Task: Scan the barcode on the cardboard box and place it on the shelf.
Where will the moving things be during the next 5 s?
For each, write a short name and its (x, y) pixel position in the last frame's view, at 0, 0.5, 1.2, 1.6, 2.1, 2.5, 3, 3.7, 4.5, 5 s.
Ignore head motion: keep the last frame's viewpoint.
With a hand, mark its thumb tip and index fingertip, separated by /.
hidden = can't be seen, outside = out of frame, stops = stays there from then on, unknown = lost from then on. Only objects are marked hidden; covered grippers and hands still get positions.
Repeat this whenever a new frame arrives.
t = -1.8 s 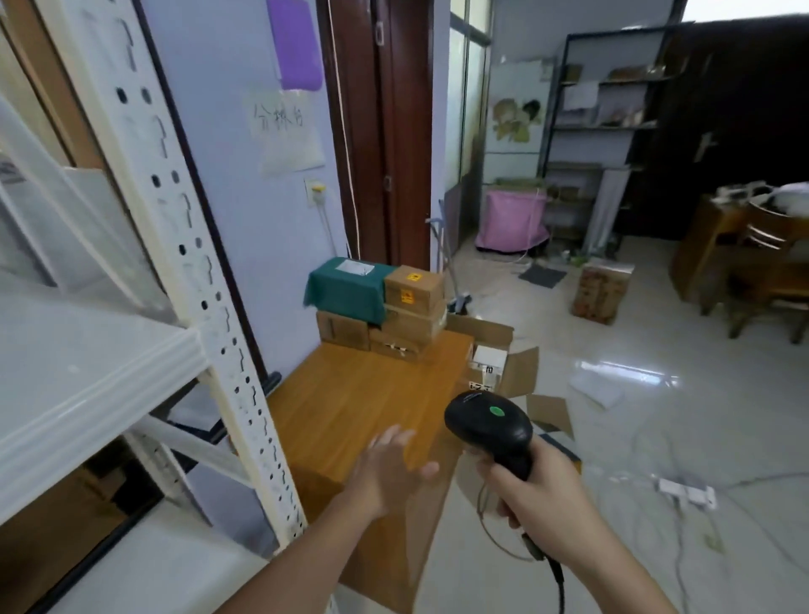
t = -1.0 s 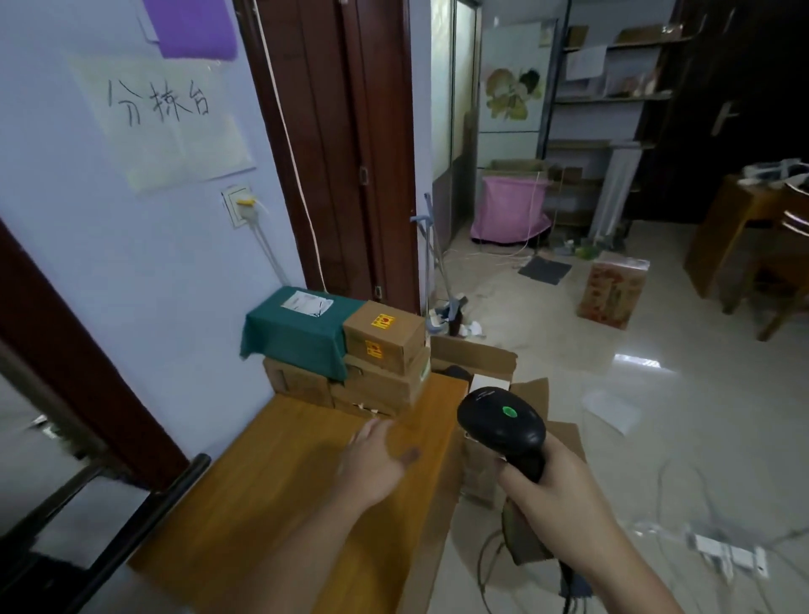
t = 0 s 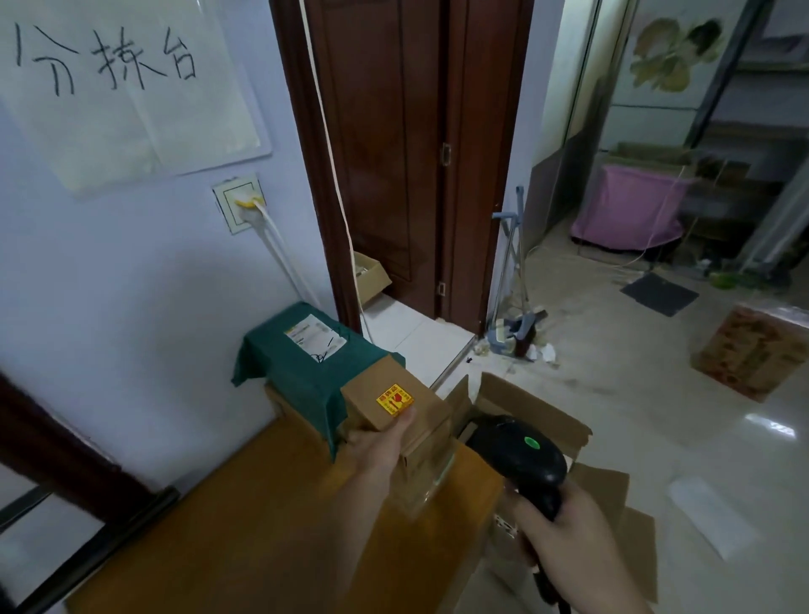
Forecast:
black handheld barcode scanner: (521, 461) (502, 420) (501, 427) (501, 431) (507, 430) (496, 430) (487, 427) (447, 424) (294, 488) (249, 514)
small cardboard box with yellow stickers, marked 4-4: (394, 405) (394, 401) (397, 401) (394, 400) (390, 403) (379, 411) (381, 414) (362, 444) (239, 461) (239, 465)
left hand: (410, 410)/(364, 431) (425, 394)/(371, 418) (423, 399)/(374, 416) (431, 410)/(365, 435) (382, 418)/(375, 429) (352, 450)/(347, 448) (378, 417)/(360, 435) (322, 486)/(353, 458) (245, 522)/(189, 471) (242, 528)/(168, 477)
right hand: (500, 502)/(508, 496) (489, 453)/(493, 445) (491, 467)/(496, 464) (489, 469)/(493, 461) (491, 473)/(496, 463) (482, 466)/(489, 464) (474, 461)/(484, 472) (429, 469)/(432, 464) (287, 540)/(295, 524) (248, 567)/(256, 570)

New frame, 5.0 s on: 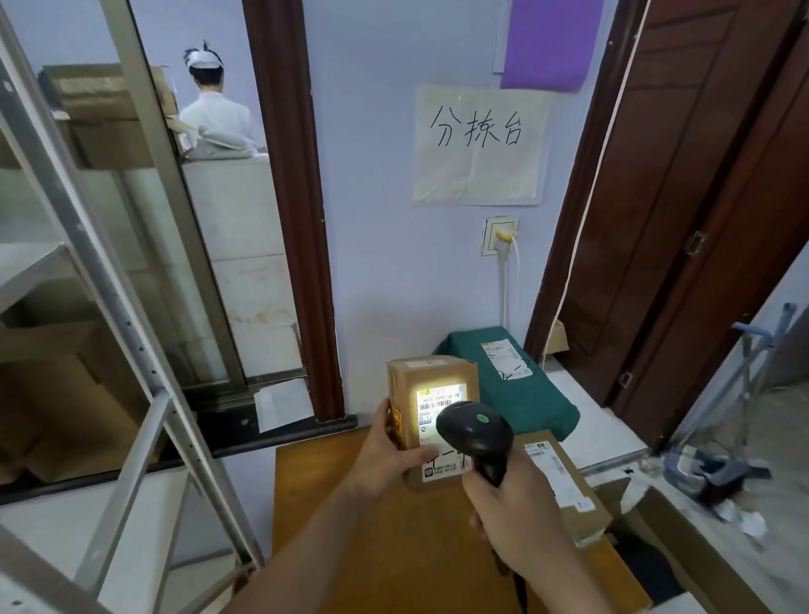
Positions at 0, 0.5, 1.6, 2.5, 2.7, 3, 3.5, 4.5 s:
black handheld barcode scanner: (478, 437) (469, 446) outside hidden hidden outside outside outside
small cardboard box with yellow stickers, marked 4-4: (434, 419) (422, 426) outside hidden hidden outside outside outside
left hand: (439, 456)/(403, 396) (427, 466)/(394, 405) outside unknown
right hand: (466, 469)/(471, 474) (453, 476)/(461, 480) outside unknown

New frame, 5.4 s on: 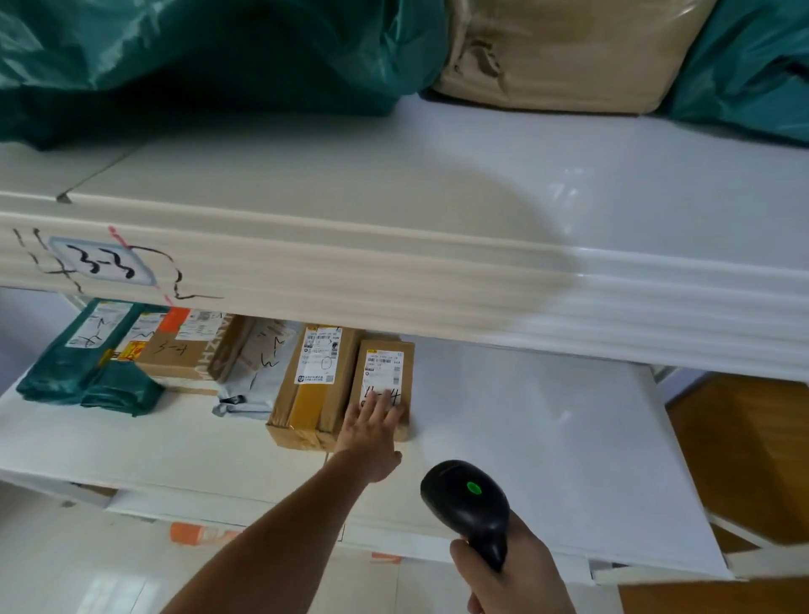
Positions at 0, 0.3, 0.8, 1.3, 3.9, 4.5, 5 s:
black handheld barcode scanner: (468, 503) (481, 503) (661, 588) hidden outside outside outside
small cardboard box with yellow stickers, marked 4-4: (382, 386) (385, 373) stops
left hand: (399, 449)/(398, 397) (397, 430)/(400, 373) (507, 500)/(495, 422) outside outside outside outside
right hand: (457, 561)/(464, 543) (472, 555)/(478, 541) outside unknown

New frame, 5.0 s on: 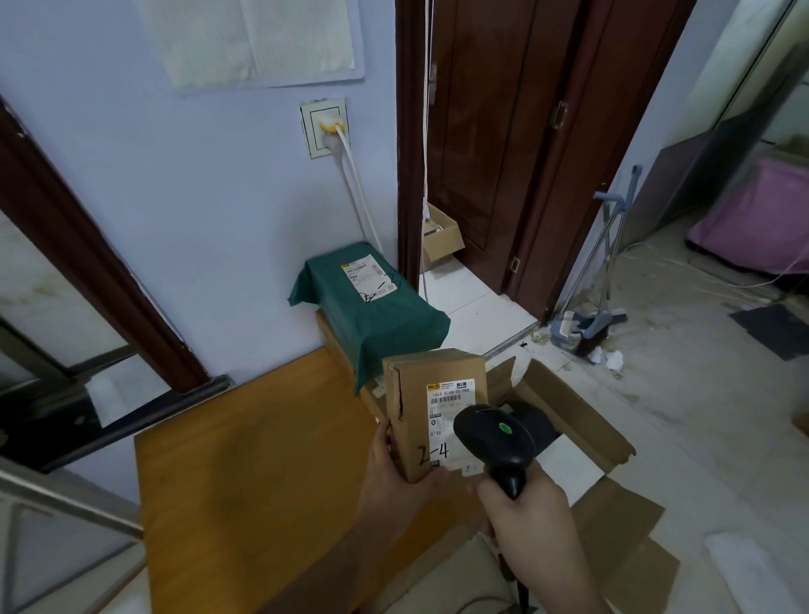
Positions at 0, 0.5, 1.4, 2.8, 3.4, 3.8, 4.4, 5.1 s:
black handheld barcode scanner: (497, 443) (390, 503) hidden hidden hidden hidden outside outside
cardboard box marked 2-4: (437, 413) (294, 531) hidden hidden hidden hidden outside outside
left hand: (451, 473)/(391, 416) (355, 518)/(311, 492) unknown
right hand: (474, 490)/(486, 497) (380, 568)/(384, 571) unknown

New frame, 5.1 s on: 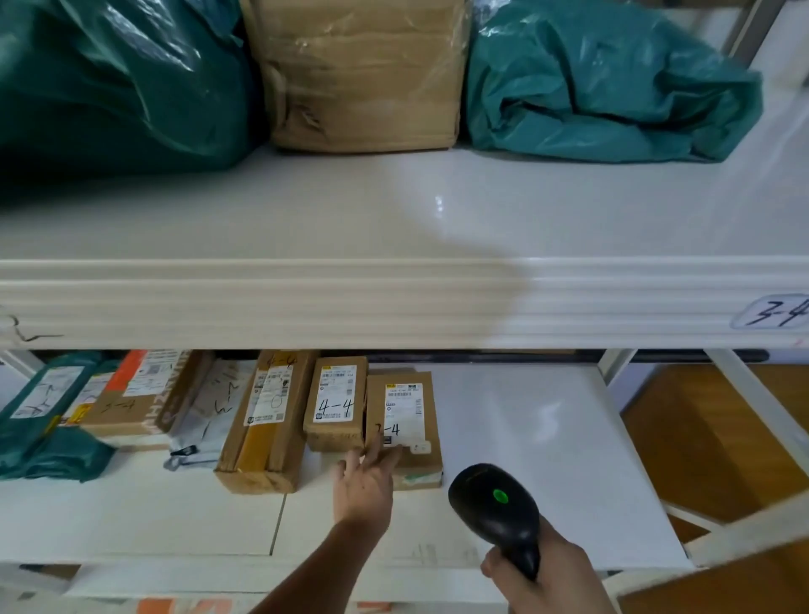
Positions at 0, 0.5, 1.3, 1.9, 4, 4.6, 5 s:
black handheld barcode scanner: (497, 509) (513, 518) outside hidden outside outside outside
cardboard box marked 2-4: (403, 425) (397, 396) (709, 548) hidden hidden hidden hidden
left hand: (388, 466)/(403, 433) (377, 444)/(394, 397) outside outside outside outside outside
right hand: (489, 563)/(483, 525) (497, 574)/(493, 525) outside unknown

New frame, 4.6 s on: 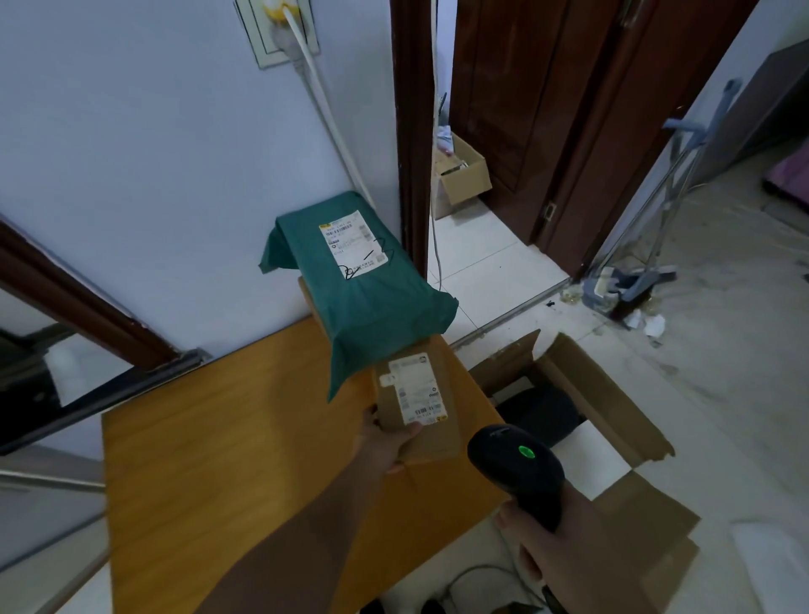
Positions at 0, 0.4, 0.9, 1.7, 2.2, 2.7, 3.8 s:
black handheld barcode scanner: (520, 467) (510, 469) (495, 469) (469, 472) (422, 482) (421, 478) (408, 525)
flat cardboard box with white label: (416, 403) (415, 435) (407, 447) (386, 451) (384, 462) (393, 455) (355, 477)
left hand: (422, 423)/(381, 406) (363, 420)/(379, 400) (401, 450)/(357, 493) (411, 491)/(342, 446) (419, 511)/(344, 455) (424, 515)/(350, 446) (398, 540)/(307, 461)
right hand: (499, 508)/(511, 507) (491, 516)/(502, 517) (482, 513)/(489, 516) (453, 520)/(459, 521) (412, 526)/(417, 512) (413, 525)/(420, 512) (394, 577)/(406, 572)

